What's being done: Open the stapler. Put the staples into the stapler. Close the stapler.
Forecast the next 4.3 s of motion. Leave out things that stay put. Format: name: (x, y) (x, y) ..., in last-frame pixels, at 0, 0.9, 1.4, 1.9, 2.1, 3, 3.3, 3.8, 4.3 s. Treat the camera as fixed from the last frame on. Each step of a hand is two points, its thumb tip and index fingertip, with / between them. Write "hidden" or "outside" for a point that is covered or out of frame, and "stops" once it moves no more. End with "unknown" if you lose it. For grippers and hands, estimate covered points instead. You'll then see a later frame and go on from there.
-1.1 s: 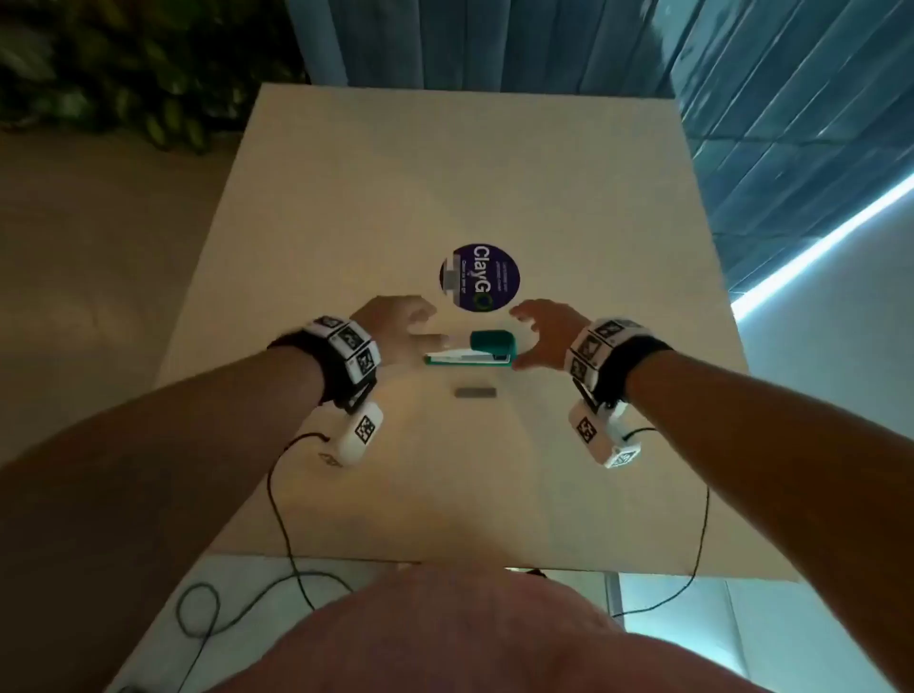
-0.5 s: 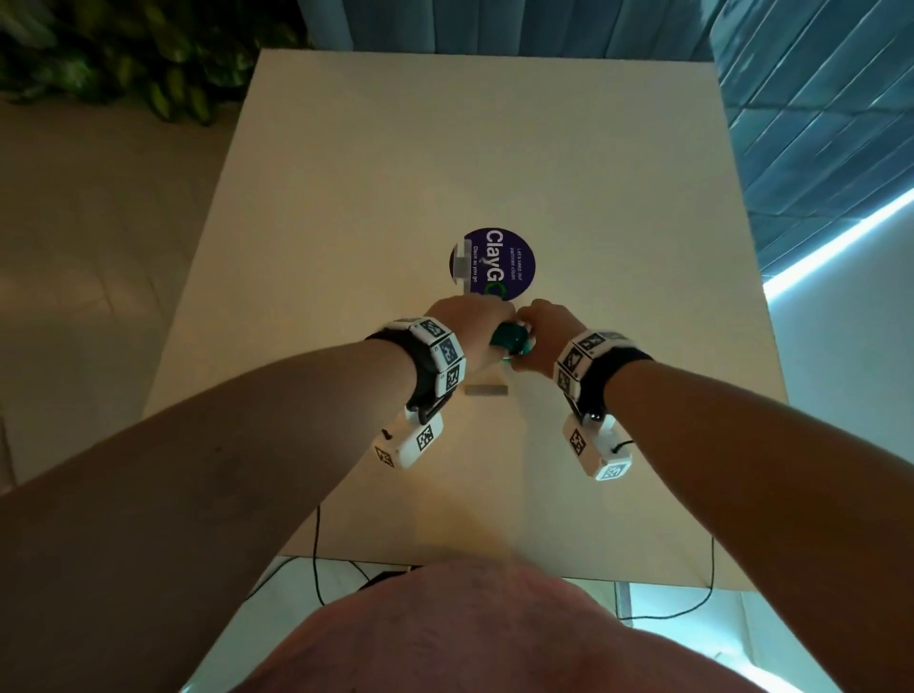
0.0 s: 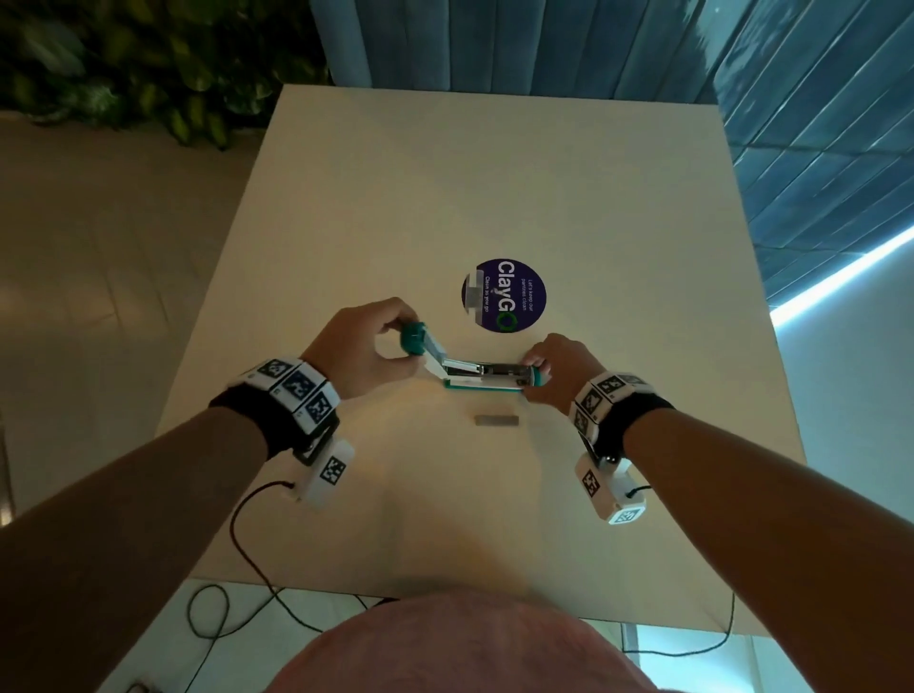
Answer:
teal and white stapler: (474, 370) (450, 375) (450, 375) (445, 375) (447, 375) (449, 373) (469, 372) (508, 367) (515, 372)
strip of metal staples: (497, 420) (497, 420) (494, 407) (497, 369) (497, 369) (505, 373) (505, 373) hidden hidden
left hand: (419, 361)/(419, 332) (384, 394)/(379, 367) (382, 394)/(379, 365) (383, 394)/(380, 365) (385, 393)/(382, 365) (382, 390)/(378, 363) (405, 368)/(408, 336) (507, 376)/(513, 350) (510, 384)/(514, 369)
right hand: (522, 393)/(524, 367) (488, 426)/(484, 393) (484, 401)/(483, 405) (491, 363)/(488, 367) (492, 362)/(487, 370) (519, 390)/(518, 363) (520, 388)/(517, 366) (521, 390)/(526, 373) (520, 391)/(524, 368)

